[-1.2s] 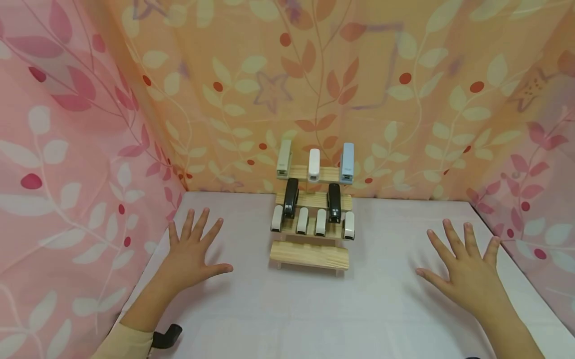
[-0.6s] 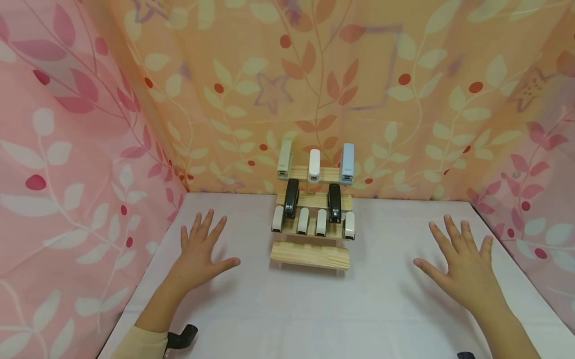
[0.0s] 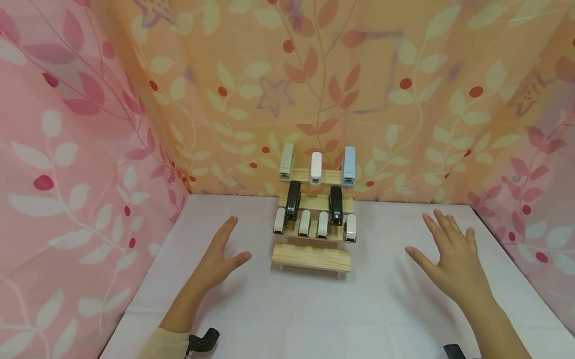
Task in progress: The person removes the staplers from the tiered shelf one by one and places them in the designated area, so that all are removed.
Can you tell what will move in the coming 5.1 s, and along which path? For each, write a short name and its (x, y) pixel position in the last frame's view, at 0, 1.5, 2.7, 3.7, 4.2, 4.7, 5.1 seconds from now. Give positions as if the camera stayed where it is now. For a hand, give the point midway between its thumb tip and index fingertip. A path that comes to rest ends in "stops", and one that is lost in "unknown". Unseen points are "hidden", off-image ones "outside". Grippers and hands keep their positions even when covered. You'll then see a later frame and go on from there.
light blue stapler: (349, 166) (349, 166) (349, 164) (382, 188) (382, 214) (382, 225) (380, 228)
left hand: (241, 238) (277, 250) stops
right hand: (417, 235) (359, 168) (349, 169) (391, 195) (392, 222) (390, 232) (389, 235)

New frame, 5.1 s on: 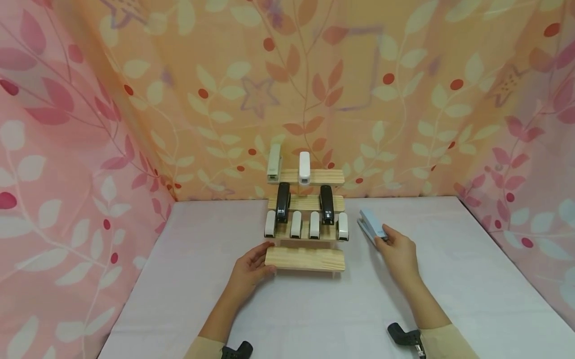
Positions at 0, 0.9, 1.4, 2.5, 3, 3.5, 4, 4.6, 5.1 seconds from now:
right hand: (381, 232) (372, 240) (371, 240) (348, 182) (315, 169) (302, 171) (297, 179) (302, 172) (311, 168)

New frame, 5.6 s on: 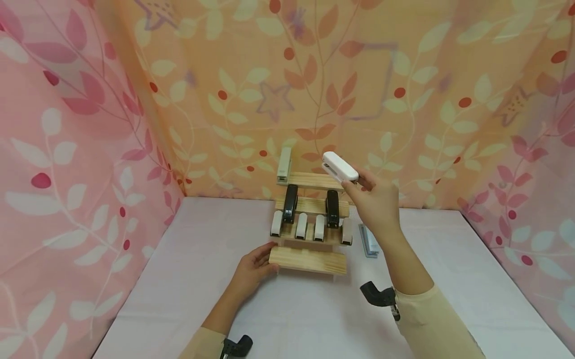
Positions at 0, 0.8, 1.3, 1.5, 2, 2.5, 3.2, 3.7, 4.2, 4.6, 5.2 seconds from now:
white stapler: (340, 169) (394, 205) (400, 213) (397, 217) (395, 228) (393, 234) (390, 238) stops
right hand: (346, 174) (403, 215) (407, 221) (405, 224) (401, 233) (400, 240) (394, 248) (391, 251) (390, 252) (402, 233) (346, 182)

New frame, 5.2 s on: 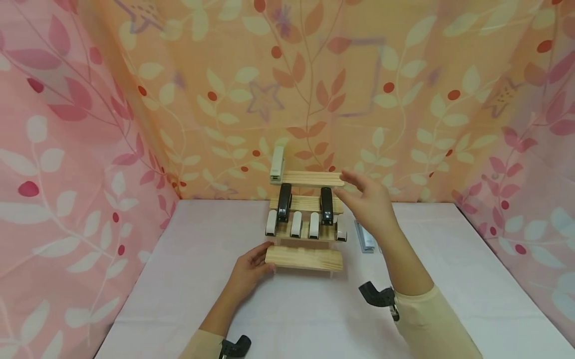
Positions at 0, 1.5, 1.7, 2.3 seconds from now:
right hand: (338, 179) (268, 169) (267, 173) (268, 177)

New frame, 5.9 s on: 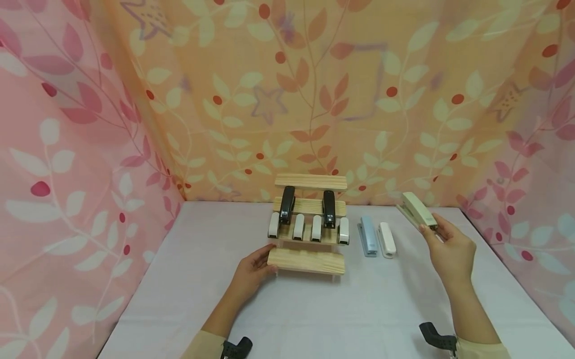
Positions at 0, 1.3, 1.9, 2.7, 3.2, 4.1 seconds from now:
pale green stapler: (417, 212) (408, 233) (406, 237) (406, 238) (398, 241) (398, 241)
right hand: (428, 220) (416, 240) (409, 253) (408, 255) (417, 237) (358, 211)

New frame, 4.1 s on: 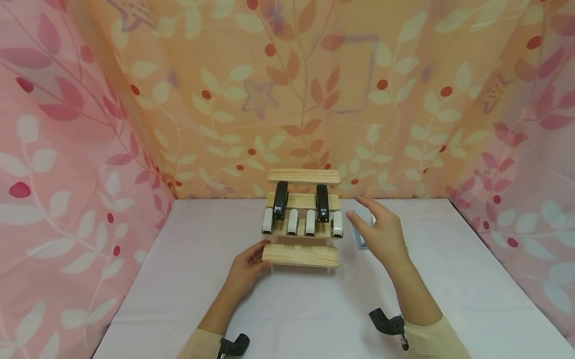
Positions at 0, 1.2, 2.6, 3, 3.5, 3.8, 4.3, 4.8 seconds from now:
black stapler: (323, 202) (323, 202) (337, 199) (370, 207) (398, 205) (406, 205) (419, 208) (423, 218)
right hand: (351, 206) (319, 205) (346, 206) (381, 216) (409, 212) (417, 210) (429, 211) (433, 220)

